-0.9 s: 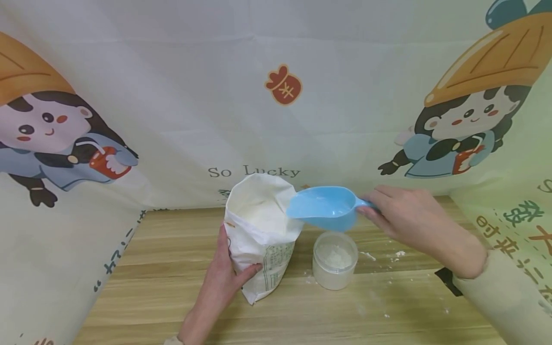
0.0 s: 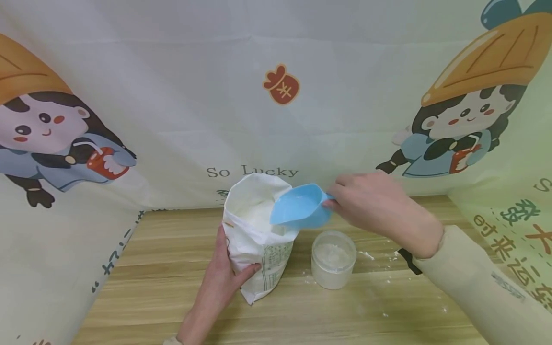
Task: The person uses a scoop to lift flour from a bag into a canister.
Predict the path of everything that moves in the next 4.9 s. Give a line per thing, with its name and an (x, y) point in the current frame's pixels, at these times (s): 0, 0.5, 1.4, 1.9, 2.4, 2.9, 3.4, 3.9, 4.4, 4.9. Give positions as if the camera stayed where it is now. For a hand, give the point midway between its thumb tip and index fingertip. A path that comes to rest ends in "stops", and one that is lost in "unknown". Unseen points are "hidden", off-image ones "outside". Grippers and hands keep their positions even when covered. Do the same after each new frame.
light blue plastic scoop: (305, 207) (298, 210) (292, 215) (288, 218) (283, 219) (278, 220) (271, 217) stops
right hand: (326, 205) (313, 205) (304, 201) (296, 199) (287, 201) (283, 203) (279, 207) (280, 214) stops

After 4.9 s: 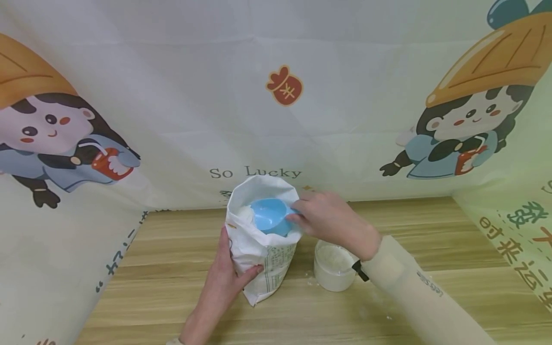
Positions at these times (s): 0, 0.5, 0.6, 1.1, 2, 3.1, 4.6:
light blue plastic scoop: (273, 216) (274, 215) (274, 215) (278, 213) (285, 210) (310, 207) (361, 228)
right hand: (287, 217) (287, 216) (287, 217) (292, 215) (302, 213) (328, 214) (374, 231)

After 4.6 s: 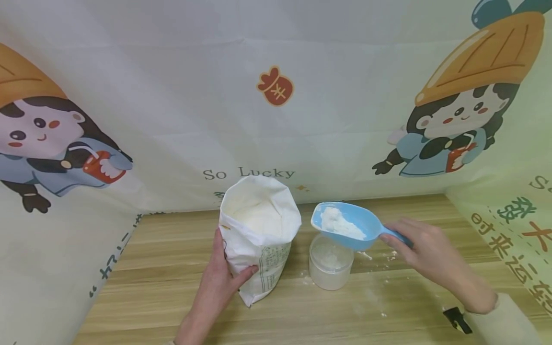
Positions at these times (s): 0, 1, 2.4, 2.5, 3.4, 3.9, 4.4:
light blue plastic scoop: (354, 226) (369, 242) (369, 244) (369, 244) (363, 241) (359, 241) (355, 241)
right hand: (367, 230) (380, 238) (376, 236) (375, 236) (374, 235) (366, 234) (357, 234)

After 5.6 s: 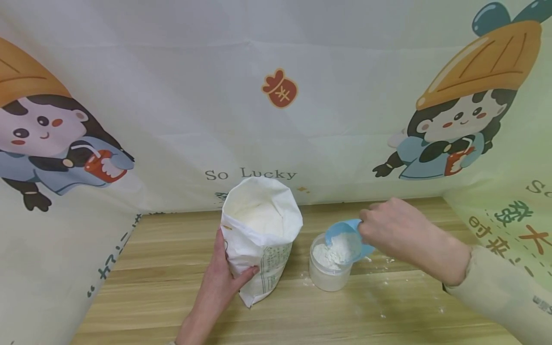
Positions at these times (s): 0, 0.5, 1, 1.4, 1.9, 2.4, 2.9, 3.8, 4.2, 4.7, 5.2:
light blue plastic scoop: (351, 241) (346, 238) (345, 234) (344, 233) (348, 232) (359, 235) (366, 243) (395, 247) (401, 253) (397, 265) (396, 267)
right hand: (361, 230) (358, 227) (358, 225) (358, 223) (362, 227) (371, 234) (379, 246) (400, 253) (404, 265) (401, 274) (398, 279)

